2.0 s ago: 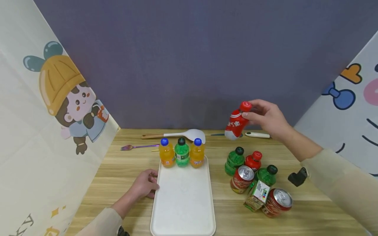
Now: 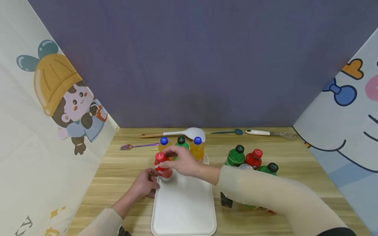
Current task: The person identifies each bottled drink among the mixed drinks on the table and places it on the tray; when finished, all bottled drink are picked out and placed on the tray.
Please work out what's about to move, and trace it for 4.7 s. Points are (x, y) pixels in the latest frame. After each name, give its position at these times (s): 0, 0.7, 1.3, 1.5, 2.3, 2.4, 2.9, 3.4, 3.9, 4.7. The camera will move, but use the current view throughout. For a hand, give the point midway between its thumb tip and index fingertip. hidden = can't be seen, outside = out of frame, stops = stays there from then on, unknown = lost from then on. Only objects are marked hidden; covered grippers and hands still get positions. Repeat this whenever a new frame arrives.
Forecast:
right hand: (161, 161) (161, 162) (162, 161) (162, 161) (181, 154) (186, 150) (223, 139) (258, 146) (272, 161) (274, 173)

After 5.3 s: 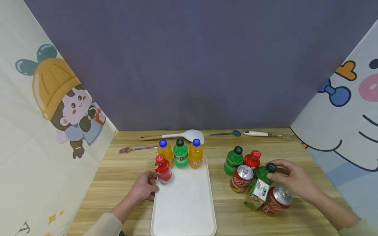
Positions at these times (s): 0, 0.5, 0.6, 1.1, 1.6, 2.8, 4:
green soda bottle: (264, 175) (268, 171) (268, 169) (277, 153) (260, 138) (189, 159) (179, 170)
right hand: (271, 171) (276, 164) (278, 161) (291, 143) (271, 125) (188, 150) (177, 163)

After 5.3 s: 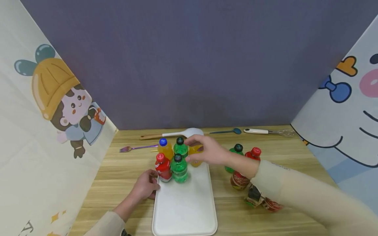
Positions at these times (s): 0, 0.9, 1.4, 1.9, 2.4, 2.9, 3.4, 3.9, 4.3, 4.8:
red drink bottle: (253, 155) (253, 155) (253, 155) (251, 157) (251, 157) (252, 158) (255, 151) (258, 140) (253, 130) (226, 139)
right hand: (186, 152) (244, 135) (258, 146) (256, 154) (255, 155) (255, 155) (261, 144) (266, 130) (261, 119) (231, 128)

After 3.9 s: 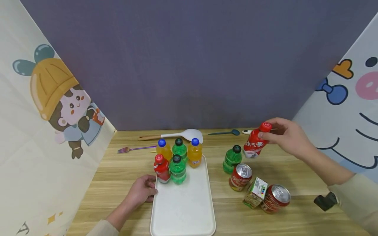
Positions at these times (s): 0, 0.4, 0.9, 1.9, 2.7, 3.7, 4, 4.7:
red drink bottle: (256, 141) (252, 131) (225, 139) (197, 164) (194, 169) stops
right hand: (264, 132) (260, 121) (229, 129) (197, 158) (195, 164) (196, 162) (202, 154) (231, 143)

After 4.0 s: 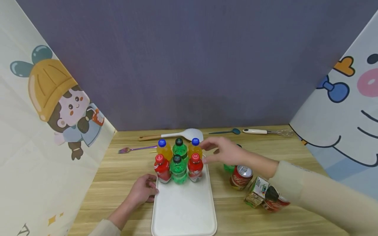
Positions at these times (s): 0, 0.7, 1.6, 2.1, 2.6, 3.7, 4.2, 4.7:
green soda bottle: (230, 166) (230, 166) (230, 166) (232, 159) (232, 159) (233, 153) (230, 144) (220, 148)
right hand: (202, 154) (232, 143) (238, 152) (238, 153) (238, 152) (238, 145) (236, 134) (226, 136)

